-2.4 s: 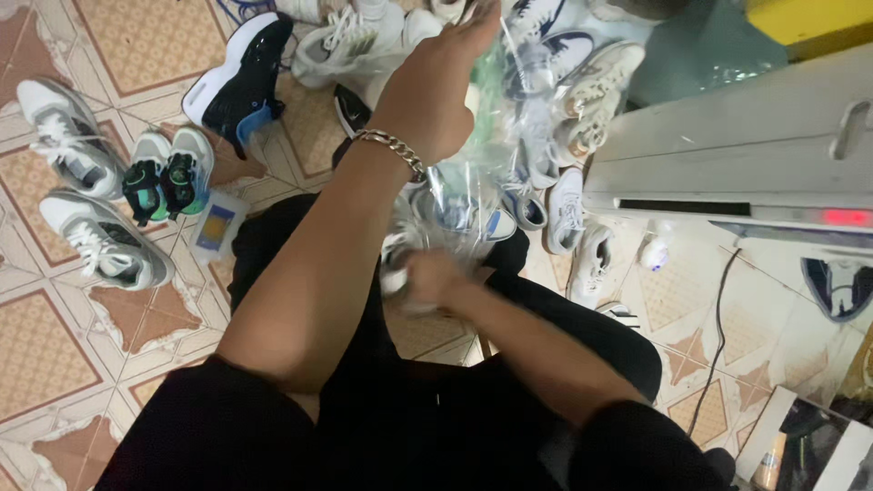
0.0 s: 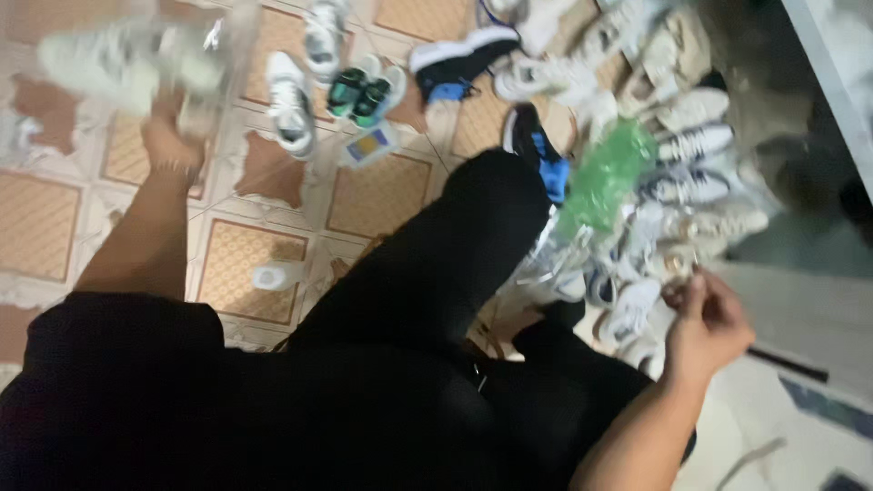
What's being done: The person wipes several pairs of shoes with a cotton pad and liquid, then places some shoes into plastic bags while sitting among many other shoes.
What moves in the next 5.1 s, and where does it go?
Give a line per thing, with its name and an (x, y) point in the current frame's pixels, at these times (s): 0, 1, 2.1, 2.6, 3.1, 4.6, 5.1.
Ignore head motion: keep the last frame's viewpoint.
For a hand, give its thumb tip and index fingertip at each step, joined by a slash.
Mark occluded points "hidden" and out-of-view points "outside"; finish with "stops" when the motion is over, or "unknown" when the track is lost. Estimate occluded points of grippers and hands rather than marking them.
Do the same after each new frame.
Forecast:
pair of white sneakers in a clear plastic bag: (136, 65) (161, 155) stops
small white packet of cotton: hidden hidden hidden (642, 365) (688, 271) hidden (618, 237)
left hand: (226, 120)/(183, 60) (725, 110)/(730, 101) (568, 183)/(557, 198) (620, 291)/(635, 282) (747, 331)/(823, 258) unknown
right hand: (700, 276)/(696, 270) (683, 300)/(682, 291) (675, 384)/(674, 381) (700, 391)/(700, 387) (777, 303)/(793, 292) (785, 281)/(782, 304) (735, 255)/(748, 248)

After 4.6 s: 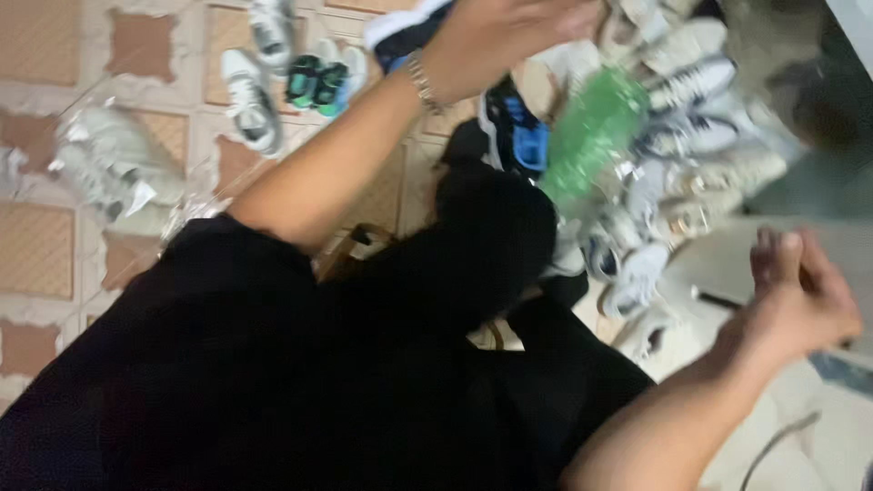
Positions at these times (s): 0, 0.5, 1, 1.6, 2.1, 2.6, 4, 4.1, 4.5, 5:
small white cotton pad: hidden hidden (718, 185) (642, 167) hidden hidden (658, 267) (644, 278) (535, 306) (273, 467)
plastic bottle with blue and yellow label: (334, 132) (334, 132) (335, 148) (396, 55) (428, 69) (452, 80) stops
translucent bottle with green label: hidden hidden hidden hidden hidden hidden (235, 275) (247, 275) (237, 252) (148, 338)
right hand: (791, 235)/(788, 262) (724, 211)/(739, 201) (710, 195)/(724, 195) (647, 177)/(662, 163) outside (573, 194)/(575, 205) (659, 279)/(657, 296) (648, 284)/(649, 315) (532, 320)/(554, 310) (270, 464)/(271, 463)

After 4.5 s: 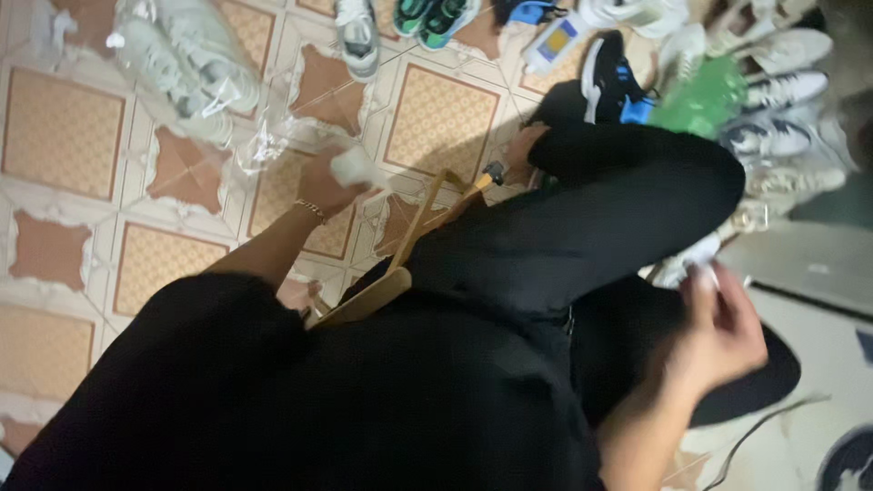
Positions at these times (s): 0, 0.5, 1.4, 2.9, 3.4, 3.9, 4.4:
small white cotton pad: (701, 262) (572, 356) (597, 394) (577, 385) (572, 384) (574, 374) (625, 301)
translucent bottle with green label: (353, 168) (474, 213) outside outside outside outside (480, 157)
left hand: (381, 181)/(356, 141) (507, 224)/(458, 131) outside outside outside outside (510, 184)/(479, 114)
right hand: (700, 273)/(719, 268) (557, 355)/(583, 350) (580, 417)/(675, 376) (564, 411)/(646, 356) (557, 412)/(637, 351) (559, 401)/(640, 342) (607, 318)/(670, 295)

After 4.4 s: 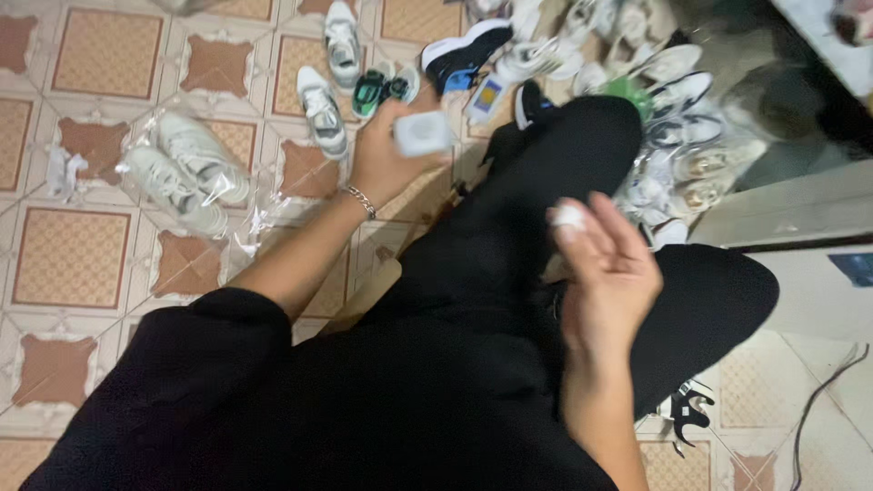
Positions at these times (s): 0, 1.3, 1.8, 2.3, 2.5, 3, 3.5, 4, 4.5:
small white cotton pad: (569, 217) hidden hidden (742, 274) (742, 293) (744, 361) (633, 315) (612, 307) (614, 309)
translucent bottle with green label: (423, 134) hidden hidden (360, 225) stops
grey and white Dior sneaker: (342, 44) (342, 44) (344, 32) (439, 4) (539, 64) (601, 304) (559, 278) stops
left hand: (456, 160)/(418, 113) (375, 112)/(363, 83) (356, 62)/(359, 66) (424, 44)/(417, 22) (486, 89)/(469, 78) (577, 280)/(519, 259) (541, 231)/(495, 230) (548, 220)/(547, 255) (557, 246)/(517, 255)

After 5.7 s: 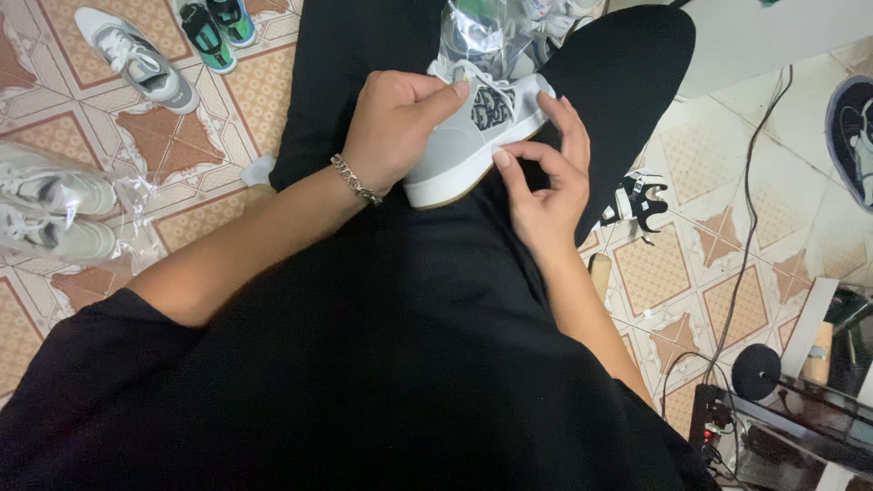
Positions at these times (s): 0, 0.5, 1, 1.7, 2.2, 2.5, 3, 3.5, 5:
small white cotton pad: (496, 150) (486, 188) (472, 202) (495, 185) (494, 188) (466, 205) (493, 188) (455, 210) (492, 225)
grey and white Dior sneaker: (475, 131) (470, 148) (469, 148) (467, 152) stops
left hand: (469, 85)/(420, 127) (478, 144)/(480, 145) (474, 151)/(453, 156) (450, 209)/(470, 129) (443, 212)/(472, 138) (456, 182)/(484, 139) (459, 177)/(461, 126) (460, 175)/(461, 124) (448, 148)/(461, 132)
right hand: (502, 152)/(504, 150) (490, 185)/(486, 190) (481, 198)/(474, 203) (501, 180)/(499, 184) (500, 185)/(500, 188) (471, 203)/(470, 205) (501, 188)/(500, 187) (464, 206)/(461, 215) (504, 220)/(501, 226)

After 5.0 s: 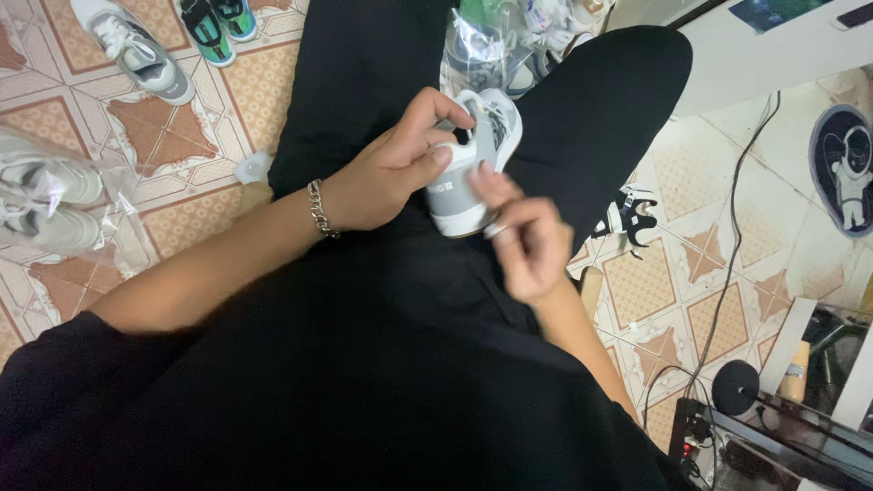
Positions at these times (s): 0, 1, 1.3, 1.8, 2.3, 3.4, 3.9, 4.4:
small white cotton pad: (492, 230) (557, 182) (527, 163) (518, 172) (649, 164) (491, 147) (562, 135) (578, 152)
grey and white Dior sneaker: (472, 161) (477, 164) (484, 164) (485, 164) (561, 153) (434, 132) (445, 129) (421, 96)
left hand: (454, 151)/(466, 136) (445, 207)/(459, 140) (476, 215)/(482, 146) (491, 229)/(499, 163) (577, 184)/(531, 103) (396, 166)/(392, 120) (405, 192)/(383, 110) (288, 78)/outside
right hand: (505, 227)/(501, 232) (567, 185)/(565, 186) (529, 167)/(534, 163) (525, 171)/(519, 176) (659, 167)/(645, 175) (493, 147)/(496, 143) (569, 131)/(552, 136) (580, 159)/(569, 164)

